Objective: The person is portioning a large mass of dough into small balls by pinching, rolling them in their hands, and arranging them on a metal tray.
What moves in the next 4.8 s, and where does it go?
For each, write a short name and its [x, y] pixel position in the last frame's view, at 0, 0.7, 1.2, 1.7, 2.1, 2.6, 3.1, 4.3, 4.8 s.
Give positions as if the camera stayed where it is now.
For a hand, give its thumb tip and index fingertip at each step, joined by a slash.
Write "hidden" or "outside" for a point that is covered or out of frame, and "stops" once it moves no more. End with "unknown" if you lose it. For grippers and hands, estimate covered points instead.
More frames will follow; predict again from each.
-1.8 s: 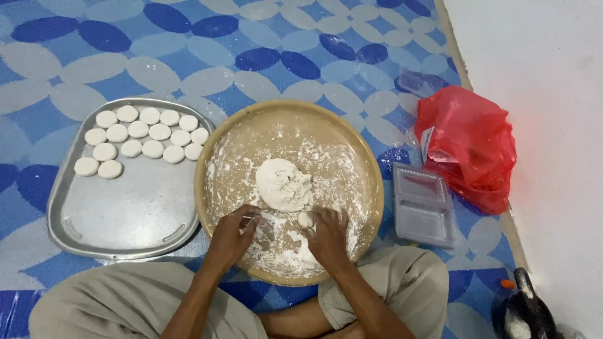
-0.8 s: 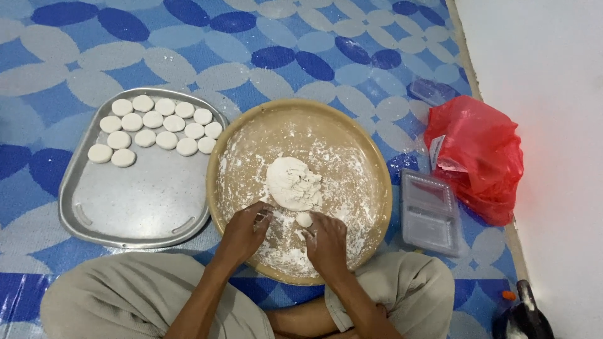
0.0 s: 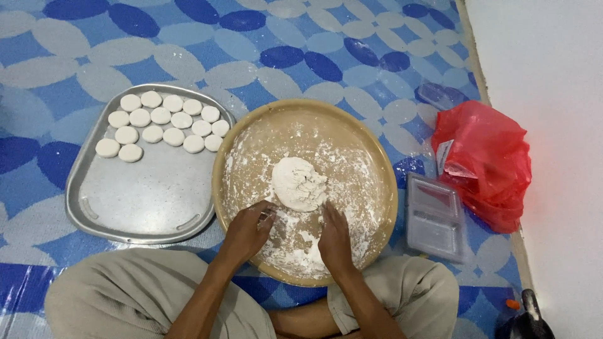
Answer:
right hand: [320, 224]/[322, 207] [313, 222]/[335, 198] [308, 239]/[334, 209] [311, 234]/[326, 207] [323, 221]/[327, 210] [306, 228]/[322, 205] [284, 242]/[306, 209] [308, 231]/[306, 221] [294, 255]/[294, 224]

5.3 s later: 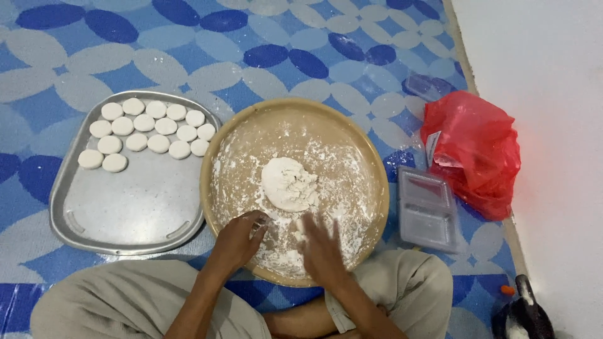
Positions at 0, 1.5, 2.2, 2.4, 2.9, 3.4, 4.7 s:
right hand: [303, 242]/[308, 212] [282, 257]/[296, 219] [304, 231]/[312, 222] [304, 231]/[310, 219] [294, 235]/[292, 219] [290, 246]/[301, 211] [294, 234]/[306, 207]

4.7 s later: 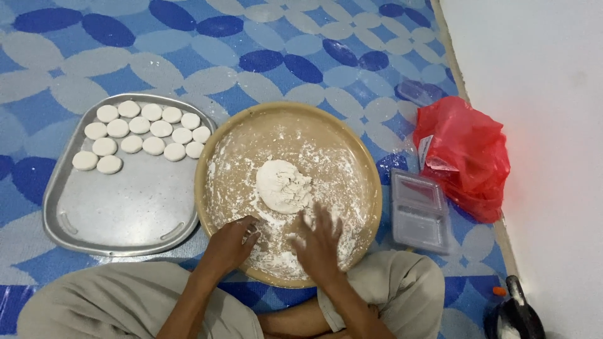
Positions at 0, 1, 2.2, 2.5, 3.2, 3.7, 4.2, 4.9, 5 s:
small white dough piece: hidden [291, 230] [306, 227] [286, 233] [281, 237] [279, 237] [279, 238] [281, 241] [283, 241]
left hand: [254, 237]/[255, 225] [259, 237]/[261, 225] [285, 245]/[290, 234] [287, 242]/[286, 229] [277, 232]/[284, 239] [281, 237]/[285, 238] [279, 234]/[284, 240] [284, 241]/[290, 240] [282, 236]/[288, 238]
right hand: [290, 237]/[301, 209] [289, 237]/[288, 222] [307, 236]/[310, 221] [288, 249]/[295, 224] [289, 247]/[286, 231] [289, 245]/[285, 236] [284, 246]/[280, 237] [281, 251]/[284, 231] [281, 252]/[284, 229]

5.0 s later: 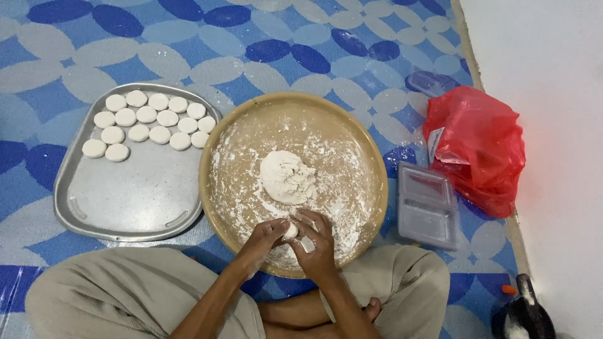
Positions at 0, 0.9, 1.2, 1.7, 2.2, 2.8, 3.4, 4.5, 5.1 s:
left hand: [288, 225]/[294, 228] [289, 230]/[294, 236] [291, 230]/[296, 235] [284, 227]/[287, 233] [288, 230]/[295, 235] [284, 229]/[284, 217] [289, 227]/[289, 236] [286, 229]/[286, 231] [287, 232]/[289, 216]

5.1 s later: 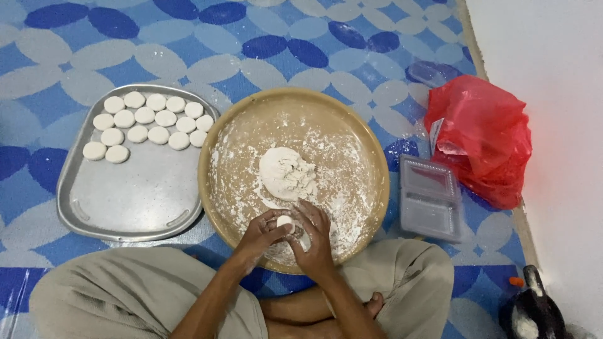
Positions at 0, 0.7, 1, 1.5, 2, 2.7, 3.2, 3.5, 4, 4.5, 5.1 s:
small white dough piece: [285, 224] [292, 231] [291, 236] [292, 229] [284, 228] [282, 230] [284, 245] [284, 242] [293, 248] [300, 252] [310, 266]
left hand: [289, 229]/[291, 214] [293, 225]/[297, 230] [287, 229]/[291, 239] [285, 227]/[292, 229] [280, 221]/[286, 224] [277, 224]/[284, 228] [293, 247]/[295, 251] [297, 242]/[292, 249] [297, 251]/[292, 259] [297, 244]/[298, 259] [304, 256]/[297, 250]
right hand: [287, 236]/[292, 209] [285, 238]/[288, 217] [279, 243]/[285, 221] [291, 236]/[291, 215] [286, 232]/[281, 210] [283, 240]/[282, 213] [273, 267]/[274, 228] [273, 256]/[276, 229] [275, 258]/[274, 224] [282, 256]/[280, 232] [297, 293]/[304, 258]

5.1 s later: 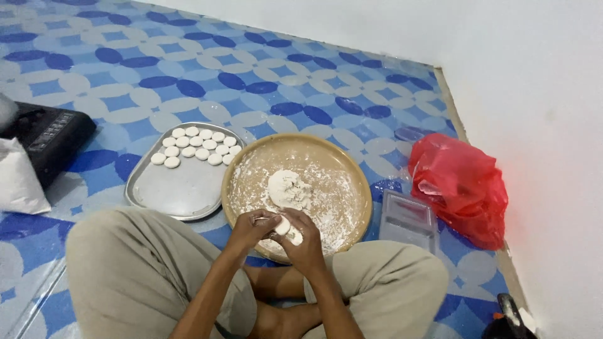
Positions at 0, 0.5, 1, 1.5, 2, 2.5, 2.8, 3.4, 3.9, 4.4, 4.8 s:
small white dough piece: [282, 226] [311, 209] [287, 218] [264, 210] [270, 215] [277, 218] [279, 222] [285, 214] [283, 213] [286, 222] [283, 219]
left hand: [278, 217]/[276, 220] [313, 224]/[317, 208] [287, 228]/[293, 221] [260, 206]/[264, 209] [269, 210]/[272, 215] [276, 220]/[276, 224] [277, 221]/[278, 226] [282, 209]/[285, 220] [283, 209]/[288, 218] [287, 227]/[285, 230] [283, 220]/[284, 222]
right hand: [268, 238]/[277, 216] [312, 221]/[316, 197] [288, 227]/[281, 206] [277, 247]/[273, 234] [257, 264]/[257, 259] [280, 228]/[279, 209] [277, 228]/[281, 215] [281, 217]/[287, 204] [280, 216]/[286, 203] [280, 226]/[280, 207] [276, 230]/[284, 209]

